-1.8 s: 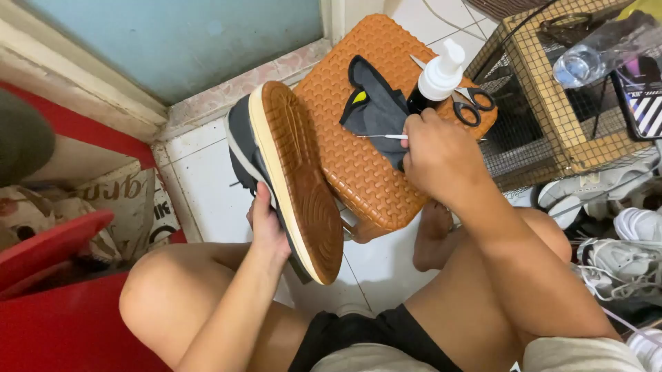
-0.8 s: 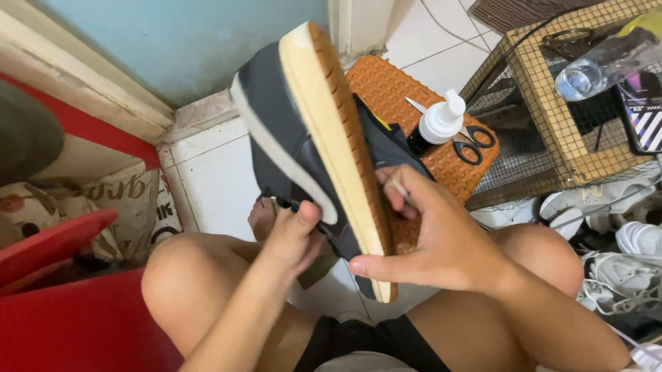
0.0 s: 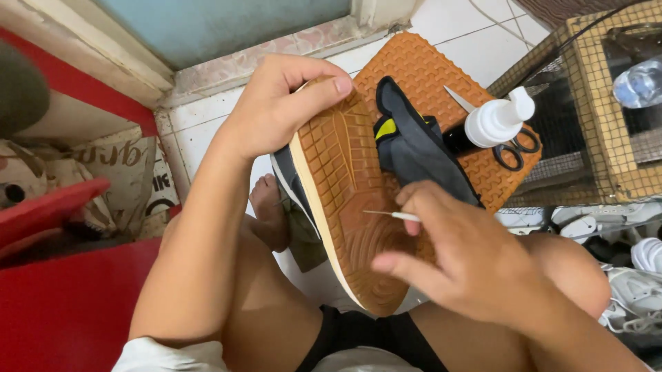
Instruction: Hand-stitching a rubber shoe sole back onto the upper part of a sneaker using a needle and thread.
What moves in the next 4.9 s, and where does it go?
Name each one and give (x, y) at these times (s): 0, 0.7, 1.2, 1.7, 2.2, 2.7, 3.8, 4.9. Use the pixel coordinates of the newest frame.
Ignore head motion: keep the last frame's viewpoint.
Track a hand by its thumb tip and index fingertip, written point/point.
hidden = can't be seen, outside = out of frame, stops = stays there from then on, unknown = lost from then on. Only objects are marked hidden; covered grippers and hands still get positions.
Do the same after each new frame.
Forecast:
thin metal needle tool with white handle: (399, 215) (404, 193) (395, 205) (413, 208) (410, 212) (410, 215) (409, 205) (407, 202)
left hand: (350, 84)/(354, 102) (366, 99)/(384, 105) (358, 92)/(378, 95) (361, 88)/(384, 95) stops
right hand: (378, 261)/(416, 235) (439, 192)/(411, 181) (427, 198)/(402, 198) (437, 206)/(422, 202) (436, 212)/(417, 204) (437, 213)/(418, 209) (434, 203)/(422, 198) (437, 202)/(421, 197)

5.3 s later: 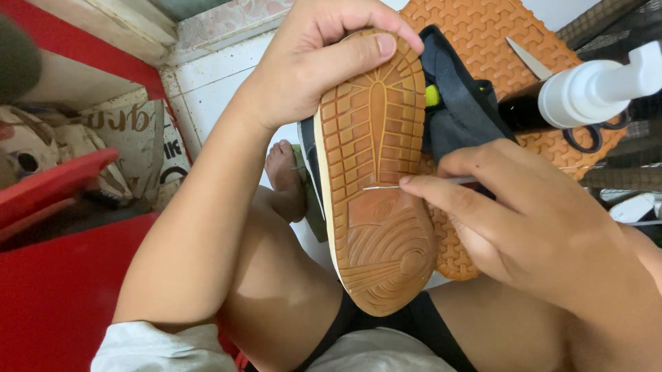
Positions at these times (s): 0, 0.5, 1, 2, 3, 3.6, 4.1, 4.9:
thin metal needle tool with white handle: (399, 186) (405, 182) (405, 175) (397, 169) (438, 93) (448, 90) (439, 89) (439, 90)
right hand: (451, 189)/(409, 179) (454, 190)/(418, 173) (461, 178)/(418, 169) (447, 178)/(408, 164) (492, 118)/(454, 93) (493, 112)/(459, 87) (486, 109)/(450, 86) (480, 109)/(448, 84)

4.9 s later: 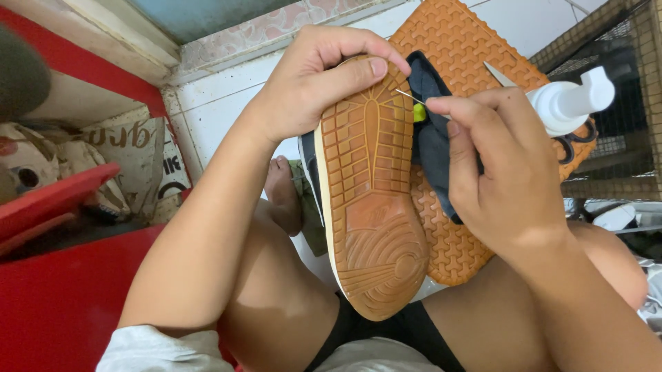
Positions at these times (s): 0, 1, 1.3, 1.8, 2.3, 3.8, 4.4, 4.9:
right hand: (462, 121)/(433, 99) (456, 120)/(430, 102) (450, 125)/(422, 109) (461, 123)/(434, 109) (463, 123)/(436, 106) stops

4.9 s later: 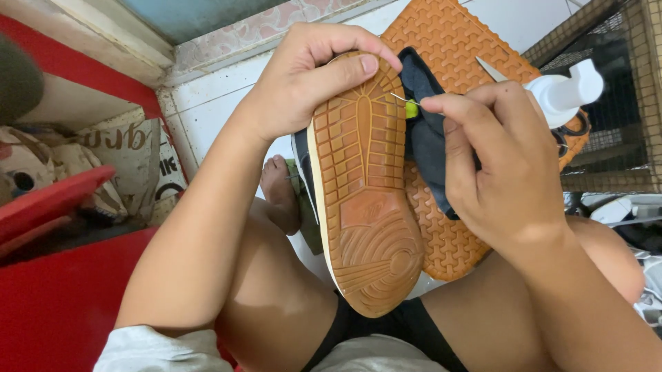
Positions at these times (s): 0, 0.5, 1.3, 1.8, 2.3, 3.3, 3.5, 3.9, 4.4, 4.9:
right hand: (461, 116)/(429, 99) (455, 118)/(424, 103) (459, 117)/(429, 101) (458, 120)/(427, 102) (452, 116)/(424, 103) (443, 121)/(420, 107) (441, 121)/(419, 106) (449, 118)/(427, 103) (456, 117)/(434, 100) (457, 116)/(434, 97)

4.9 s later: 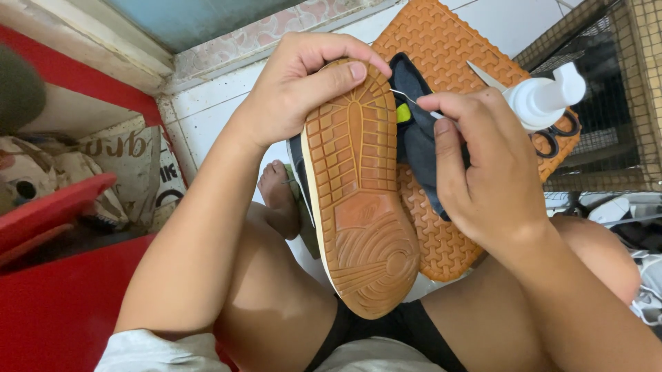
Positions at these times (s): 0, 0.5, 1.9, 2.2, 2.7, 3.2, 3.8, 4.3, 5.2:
thin metal needle tool with white handle: (418, 104) (418, 104) (406, 111) (406, 112) (405, 112) (408, 108) (406, 109) (407, 104) (401, 105)
right hand: (446, 119)/(424, 100) (448, 118)/(425, 102) (439, 123)/(412, 107) (443, 123)/(414, 108) (443, 123)/(414, 108) (446, 119)/(416, 104) (445, 120)/(413, 106) (440, 115)/(413, 101) (437, 113)/(408, 101)

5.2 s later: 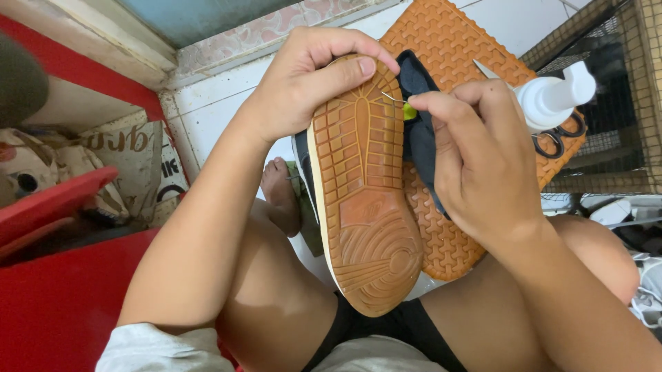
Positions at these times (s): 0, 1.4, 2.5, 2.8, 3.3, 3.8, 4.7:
right hand: (445, 111)/(415, 99) (440, 115)/(419, 100) (434, 118)/(415, 101) (433, 117)/(415, 101) (429, 117)/(411, 101) (440, 107)/(420, 97) (434, 118)/(412, 101)

